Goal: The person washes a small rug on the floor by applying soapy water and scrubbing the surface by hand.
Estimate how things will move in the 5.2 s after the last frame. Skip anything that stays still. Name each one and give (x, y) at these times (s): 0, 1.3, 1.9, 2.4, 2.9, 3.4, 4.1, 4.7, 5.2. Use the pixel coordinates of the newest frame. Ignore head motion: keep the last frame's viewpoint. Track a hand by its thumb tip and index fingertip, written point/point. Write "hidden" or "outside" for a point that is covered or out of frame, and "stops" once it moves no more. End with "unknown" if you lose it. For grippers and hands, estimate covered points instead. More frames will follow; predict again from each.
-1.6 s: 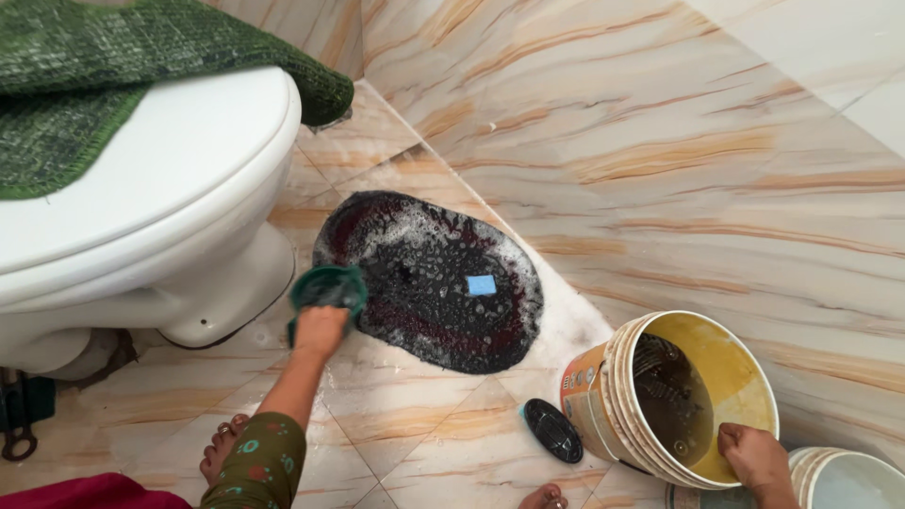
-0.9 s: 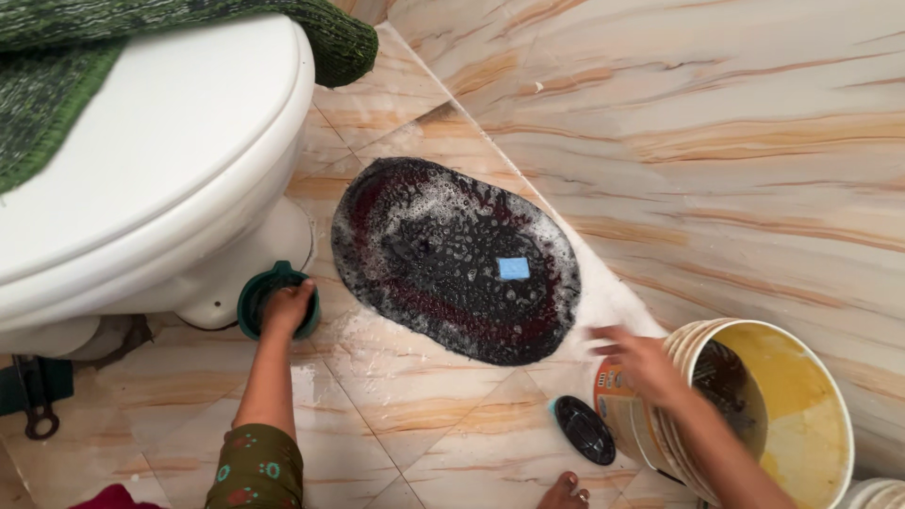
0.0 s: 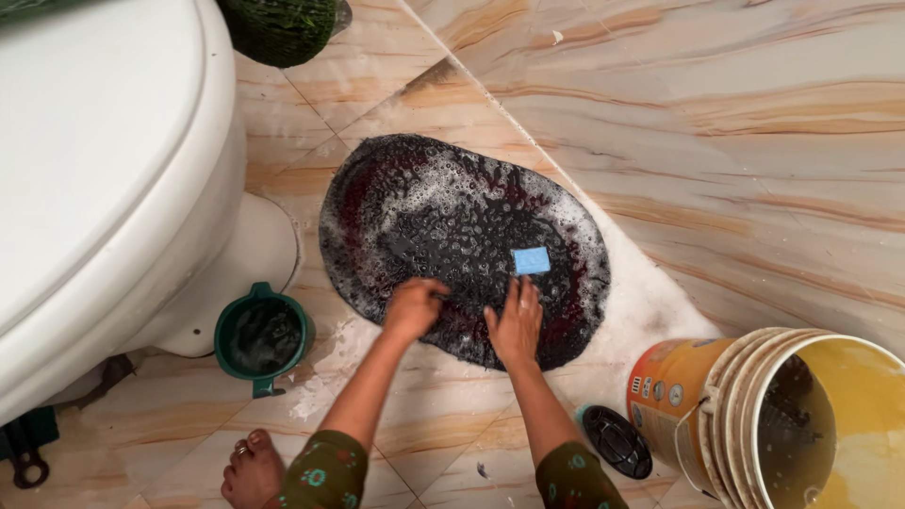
dark oval rug with maroon ring: (464, 252) (501, 262) (500, 265) (500, 266) (501, 267) (492, 267) (476, 270) stops
blue soap bar: (530, 260) hidden hidden (601, 290) (566, 309) stops
left hand: (433, 305)/(444, 294) (403, 331)/(377, 288) (401, 331)/(375, 287) unknown
right hand: (488, 307)/(513, 280) (412, 303)/(412, 283) (508, 302)/(512, 292) (582, 280)/(577, 284) (416, 314)/(429, 274) (485, 288)/(524, 267) (558, 260)/(603, 260) (467, 255)/(501, 216) (389, 256)/(404, 234)

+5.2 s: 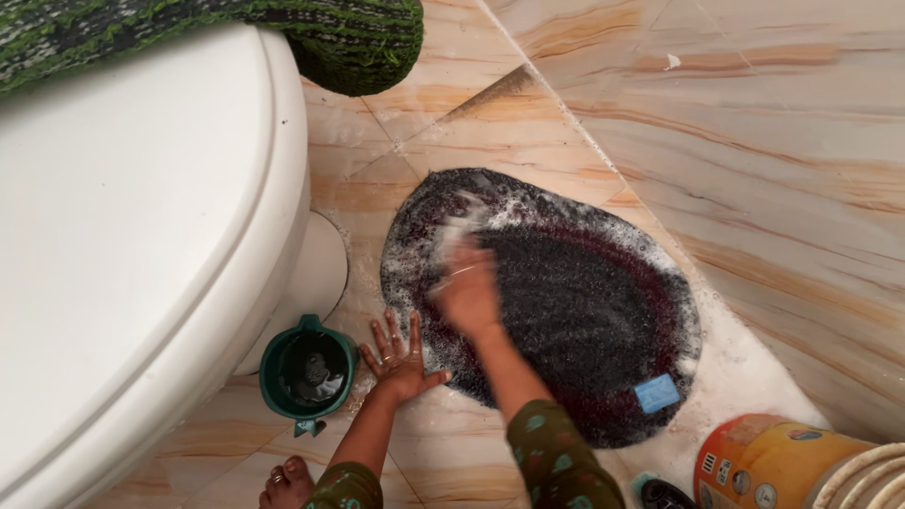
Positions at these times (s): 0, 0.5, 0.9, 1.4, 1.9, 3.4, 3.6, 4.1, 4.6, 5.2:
right hand: (442, 282)/(459, 257) (606, 243)/(661, 244) (413, 261)/(426, 226) (596, 226)/(650, 234) (390, 259)/(401, 210) (596, 229)/(651, 240) (449, 258)/(481, 225) (586, 281)/(637, 275) (511, 353)/(546, 318) (621, 389)/(648, 359)

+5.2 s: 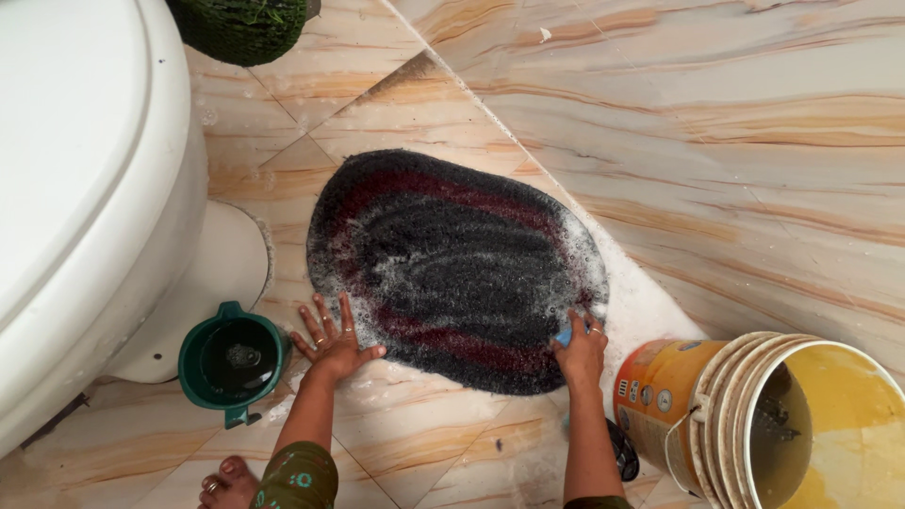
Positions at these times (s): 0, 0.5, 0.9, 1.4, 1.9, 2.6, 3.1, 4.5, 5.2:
blue soap bar: (567, 332) (603, 326) (632, 321) stops
left hand: (386, 353)/(342, 294) (387, 353)/(342, 295) (388, 356)/(343, 297) (388, 354)/(340, 294) (387, 352)/(341, 294) (384, 351)/(339, 293) (483, 395)/(490, 348) (487, 359)/(486, 307) (481, 329)/(492, 281)
right hand: (552, 341)/(571, 311) (604, 325)/(633, 305) (485, 289)/(525, 273) (540, 331)/(578, 308) (446, 348)/(467, 306) (501, 332)/(533, 301) (517, 338)/(548, 301) (517, 344)/(549, 307) (517, 348)/(549, 310)

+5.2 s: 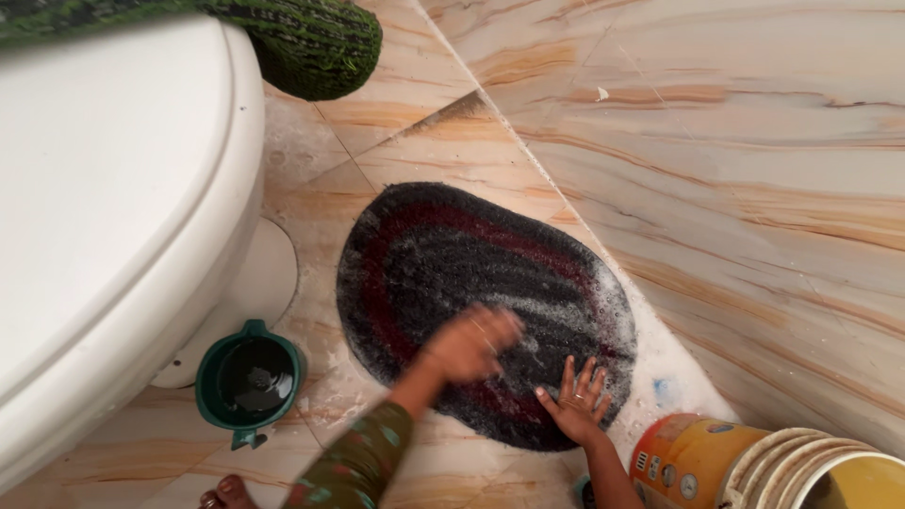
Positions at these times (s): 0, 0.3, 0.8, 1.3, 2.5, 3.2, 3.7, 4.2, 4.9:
dark oval rug with maroon ring: (485, 315) (487, 315) (480, 313) (479, 311) (478, 308) (474, 310) (479, 312) (475, 301) (472, 295)
left hand: (504, 370)/(523, 321) (373, 242)/(338, 208) (494, 326)/(501, 280) (518, 314)/(508, 268) (426, 204)/(398, 167) (497, 248)/(496, 203) (437, 300)/(411, 263) (426, 339)/(414, 295) (432, 392)/(420, 310)
right hand: (534, 390)/(571, 356) (533, 389)/(569, 355) (532, 389)/(569, 356) (530, 390)/(566, 357) (524, 393)/(561, 362) (527, 397)/(563, 366) (528, 392)/(563, 362) (514, 372)/(553, 349) (542, 322)/(574, 292)

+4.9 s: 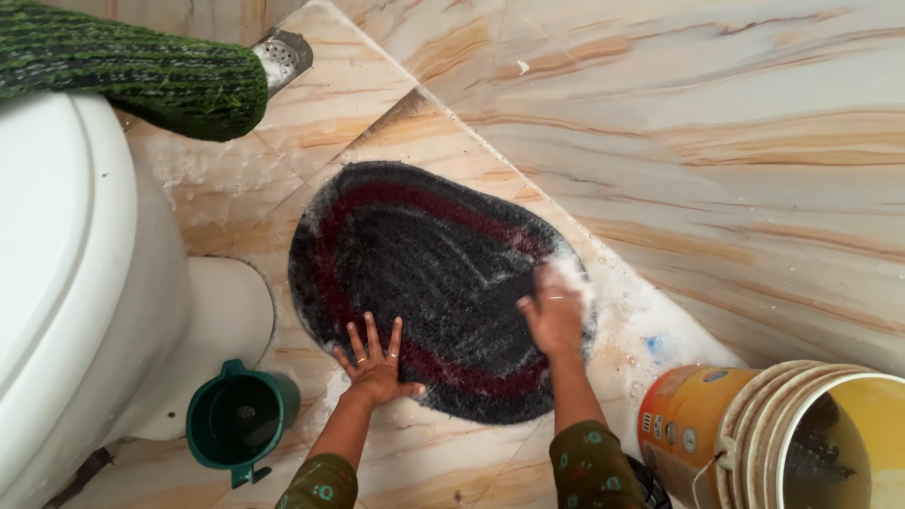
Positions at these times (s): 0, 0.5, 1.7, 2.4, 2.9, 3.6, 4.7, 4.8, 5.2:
right hand: (515, 301)/(539, 264) (453, 321)/(466, 272) (396, 286)/(410, 237) (412, 338)/(428, 288) (436, 327)/(467, 295) (423, 383)/(447, 334) (535, 300)/(567, 275) (531, 292)/(571, 274) (435, 371)/(439, 327)

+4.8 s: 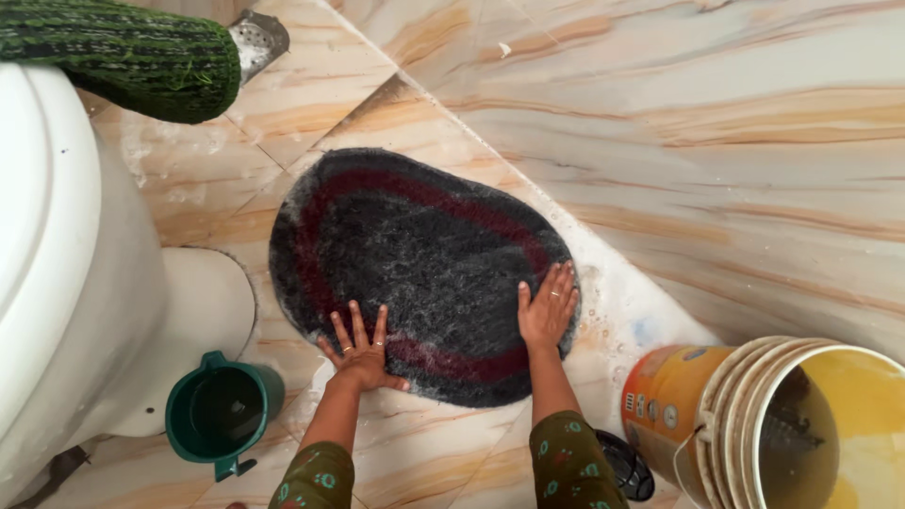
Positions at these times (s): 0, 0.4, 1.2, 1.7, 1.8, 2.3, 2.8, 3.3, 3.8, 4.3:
right hand: (517, 282)/(558, 264) (422, 362)/(425, 317) (467, 324)/(473, 282) (401, 350)/(416, 300) (416, 354)/(418, 304) (460, 278)/(498, 246) (507, 261)/(537, 225) (454, 352)/(452, 308) (431, 344)/(461, 303) (495, 275)/(544, 260)

